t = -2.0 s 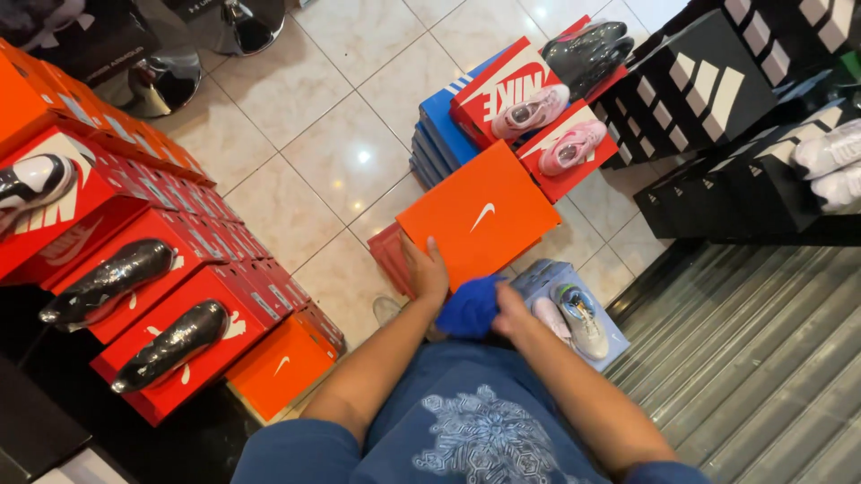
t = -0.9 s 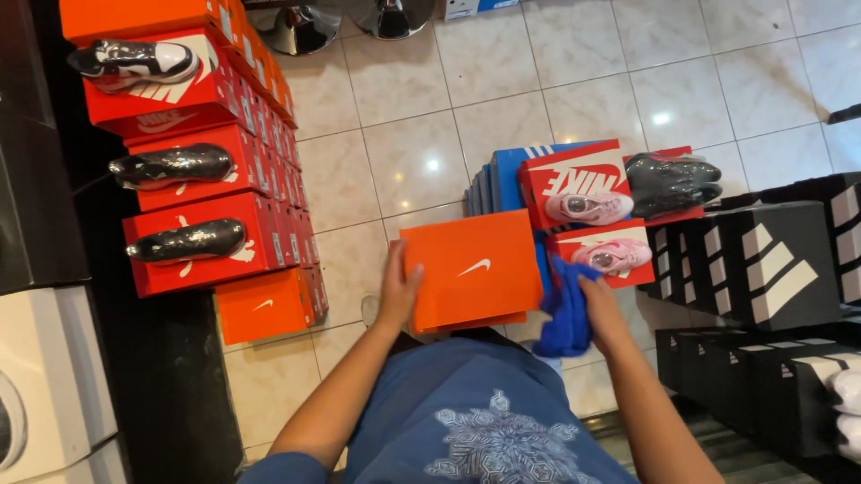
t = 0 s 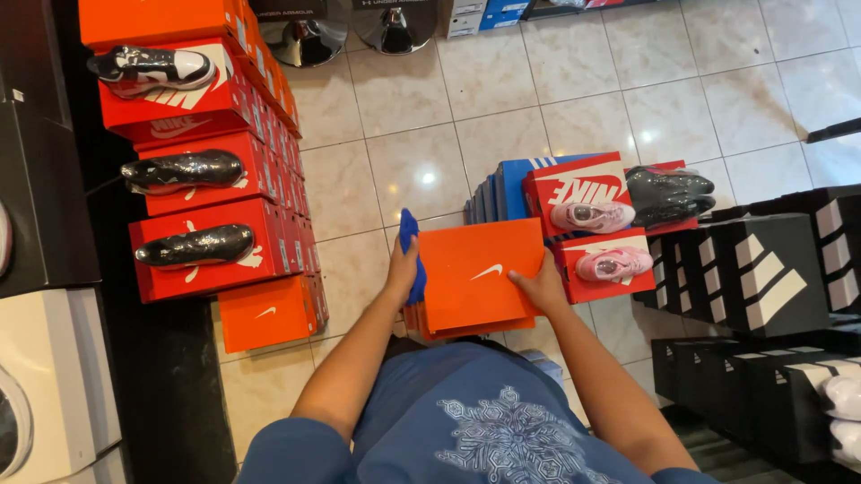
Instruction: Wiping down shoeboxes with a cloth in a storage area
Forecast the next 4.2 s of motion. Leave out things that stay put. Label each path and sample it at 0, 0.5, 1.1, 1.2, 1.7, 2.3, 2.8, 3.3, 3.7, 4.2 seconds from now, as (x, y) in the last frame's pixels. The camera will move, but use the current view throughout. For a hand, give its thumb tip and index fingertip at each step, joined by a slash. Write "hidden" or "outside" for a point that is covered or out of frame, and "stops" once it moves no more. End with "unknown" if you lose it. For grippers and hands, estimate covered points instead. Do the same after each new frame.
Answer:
blue cloth: (412, 255) (415, 313) (437, 286) (485, 330) (548, 348) (512, 392) (504, 376) (520, 399) (386, 306) (408, 315)
orange Nike shoebox: (482, 274) (489, 270) (498, 302) (502, 308) (501, 328) (516, 342) (517, 337) (519, 327) (490, 287) (489, 260)
left hand: (421, 238)/(411, 231) (424, 296)/(423, 284) (438, 309)/(442, 279) (470, 346)/(487, 325) (551, 379)/(572, 362) (517, 419)/(532, 410) (504, 403)/(518, 383) (529, 415)/(537, 390) (397, 275)/(404, 266) (436, 276)/(418, 261)
right hand: (508, 270)/(541, 245) (533, 261)/(553, 244) (640, 384)/(620, 348) (636, 400)/(625, 363) (588, 400)/(595, 398) (599, 407)/(602, 403) (608, 403)/(608, 404) (610, 397)/(609, 400) (611, 340)/(603, 327) (525, 284)/(550, 262)

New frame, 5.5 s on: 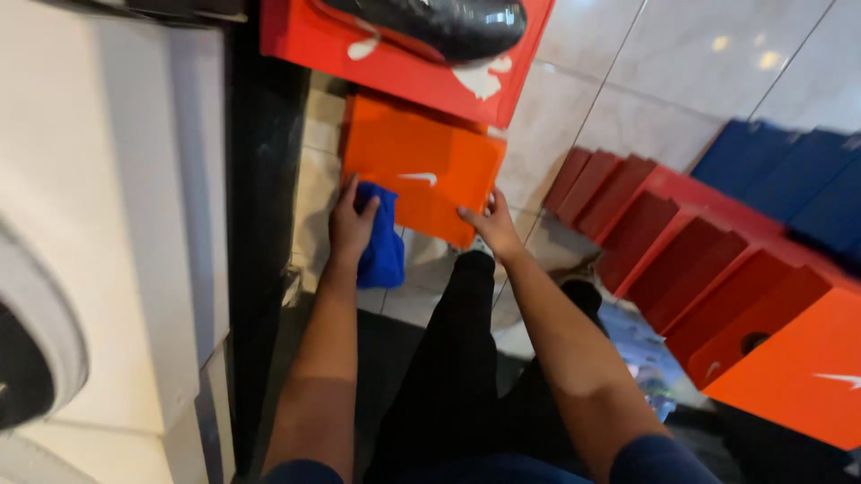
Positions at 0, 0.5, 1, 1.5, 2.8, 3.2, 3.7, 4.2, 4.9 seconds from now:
blue cloth: (381, 239) (381, 229) (606, 366) outside (799, 322) outside outside (746, 414) (700, 439)
orange Nike shoebox: (421, 172) (401, 164) stops
orange Nike shoebox: (800, 370) (800, 370) (800, 370) (821, 352) (856, 371) (842, 362) (854, 370) outside outside
left hand: (378, 202)/(357, 178) (371, 192)/(352, 166) (609, 333)/(613, 307) (777, 318)/(745, 282) (767, 307)/(751, 275) (764, 311)/(743, 283) (762, 313)/(746, 284) (768, 313)/(744, 281) outside/(723, 437)
right hand: (454, 208)/(485, 187) (440, 185)/(468, 170) (561, 420)/(597, 350) (807, 373)/(857, 350) (762, 365)/(800, 319) (807, 349)/outside (853, 356)/outside (756, 411)/(737, 402) (692, 453)/(645, 415)

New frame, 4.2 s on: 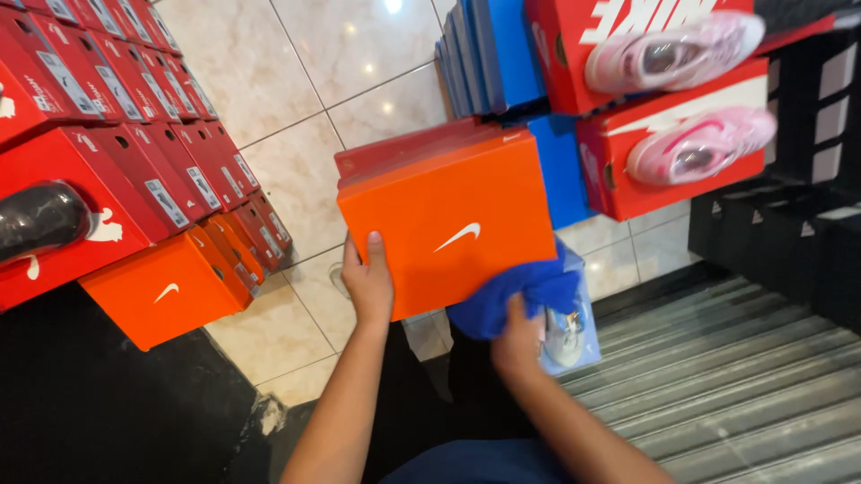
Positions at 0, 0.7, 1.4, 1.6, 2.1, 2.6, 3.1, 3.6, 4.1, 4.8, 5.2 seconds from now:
blue cloth: (518, 293) (416, 361) (330, 199) (349, 294) (477, 368) (449, 370) (797, 344) (543, 267) (361, 390) (205, 357) (324, 367)
orange Nike shoebox: (453, 231) (447, 240) (461, 232) (478, 276) (493, 360) (468, 321) (473, 277) (459, 202) (255, 332) (145, 311) (148, 303)
left hand: (374, 233)/(356, 219) (409, 413)/(401, 354) (336, 210)/(335, 202) (318, 313)/(316, 289) (442, 416)/(455, 358) (379, 368)/(372, 332) (345, 331)/(363, 293) (394, 206)/(367, 204) (162, 346)/(180, 335) (78, 325)/(95, 319) (182, 350)/(174, 338)
right hand: (513, 289)/(516, 286) (430, 373)/(414, 359) (510, 237)/(560, 186) (674, 302)/(622, 259) (479, 400)/(475, 331) (472, 386)/(446, 350) (814, 399)/(789, 349) (522, 225)/(529, 208) (317, 359)/(334, 334) (182, 327)/(218, 293) (334, 347)/(331, 347)

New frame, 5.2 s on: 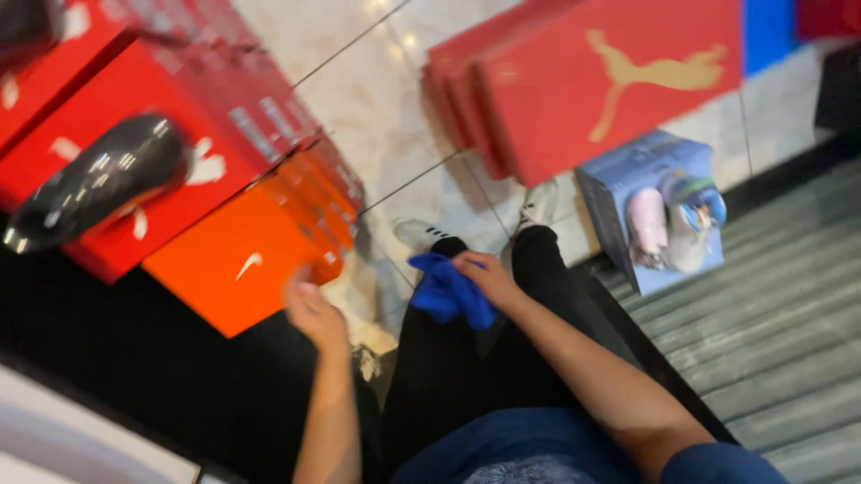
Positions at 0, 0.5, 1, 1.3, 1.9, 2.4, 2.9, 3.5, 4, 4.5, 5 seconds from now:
blue cloth: (448, 289) (622, 293) (623, 282) (643, 316) (721, 447) outside hidden hidden outside hidden outside
pink plastic-wrapped sneaker: (647, 225) (647, 225) (644, 233) (676, 237) outside outside outside hidden hidden hidden hidden
left hand: (308, 284)/(296, 274) (603, 242)/(588, 237) (637, 197)/(621, 190) (675, 194)/(661, 180) outside/(834, 376) outside outside unknown
right hand: (456, 266)/(451, 268) (641, 267)/(656, 271) (637, 258)/(639, 258) (656, 297)/(658, 274) (705, 471)/(706, 413) outside unknown

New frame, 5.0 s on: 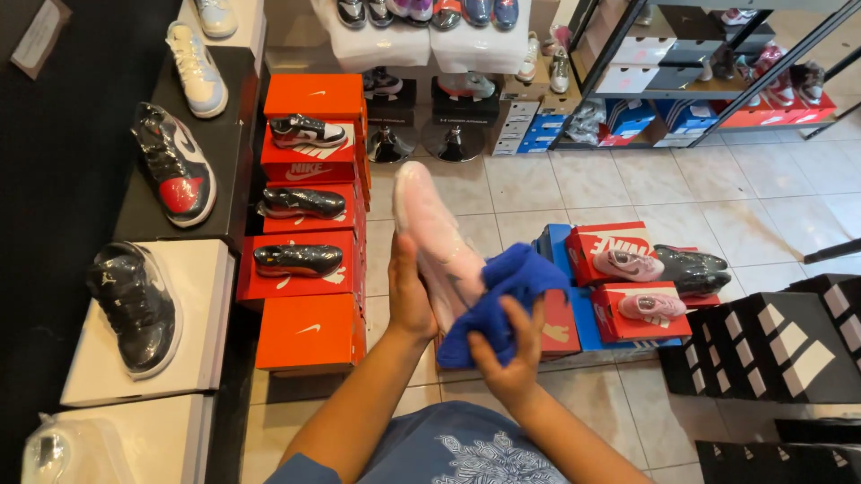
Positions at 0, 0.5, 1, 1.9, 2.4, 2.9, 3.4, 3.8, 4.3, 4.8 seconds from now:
blue cloth: (500, 301) (536, 255) (537, 327) (347, 359) (395, 340) (497, 372) (514, 342) (499, 301) (513, 328) (507, 322)
pink plastic-wrapped sneaker: (441, 255) (495, 311) (484, 375) (308, 341) (304, 328) stops
red Puma shoebox with gold logo: (557, 327) (557, 327) (557, 327) (557, 327) (557, 327) (557, 327) (557, 327) (557, 327) (551, 306) (549, 322)
left hand: (401, 241)/(413, 211) (480, 285)/(490, 259) (473, 316)/(476, 311) (289, 327)/(270, 333) (285, 307)/(264, 300) unknown
right hand: (473, 341)/(494, 302) (515, 297)/(526, 247) (527, 319)/(523, 299) (340, 343)/(354, 341) (401, 326)/(414, 327) (503, 365)/(514, 365) (520, 335)/(532, 343) (512, 300)/(513, 325) (503, 305)/(513, 326) (514, 303)/(517, 320)

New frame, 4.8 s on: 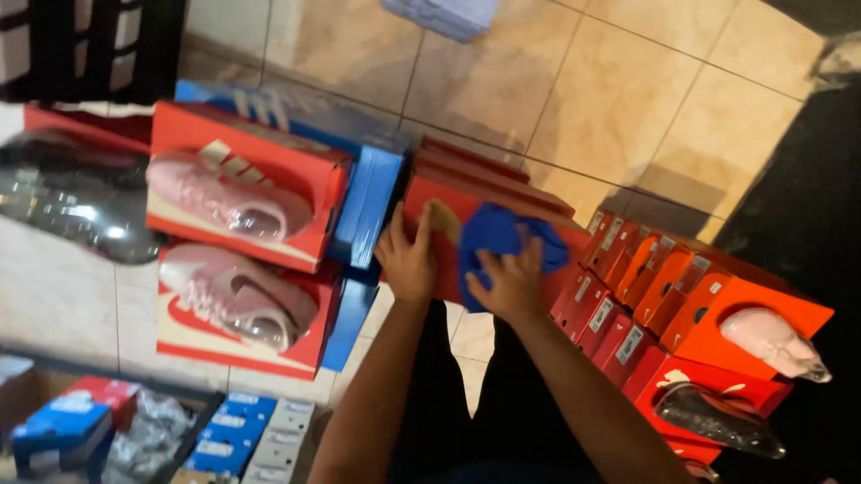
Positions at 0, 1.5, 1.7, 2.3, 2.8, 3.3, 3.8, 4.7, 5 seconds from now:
blue cloth: (506, 247) (470, 210) (470, 204) (532, 312) (537, 315) (469, 318) (504, 316) (421, 243) (426, 184)
red Puma shoebox with gold logo: (482, 242) (490, 265) (489, 264) (477, 262) (482, 255) (502, 262) (503, 254) (510, 258) (501, 263)
left hand: (422, 233)/(433, 206) (431, 235)/(400, 214) (431, 236)/(400, 213) (433, 235)/(404, 212) (433, 229)/(404, 206) (440, 236)/(428, 202) (442, 231)/(429, 197) (430, 268)/(402, 238) (430, 199)/(422, 194)
right hand: (475, 269)/(486, 243) (453, 224)/(444, 185) (456, 228)/(444, 186) (525, 304)/(540, 290) (530, 306)/(546, 295) (512, 310)/(496, 285) (541, 291)/(527, 276) (545, 276)/(602, 245) (534, 271)/(591, 242)

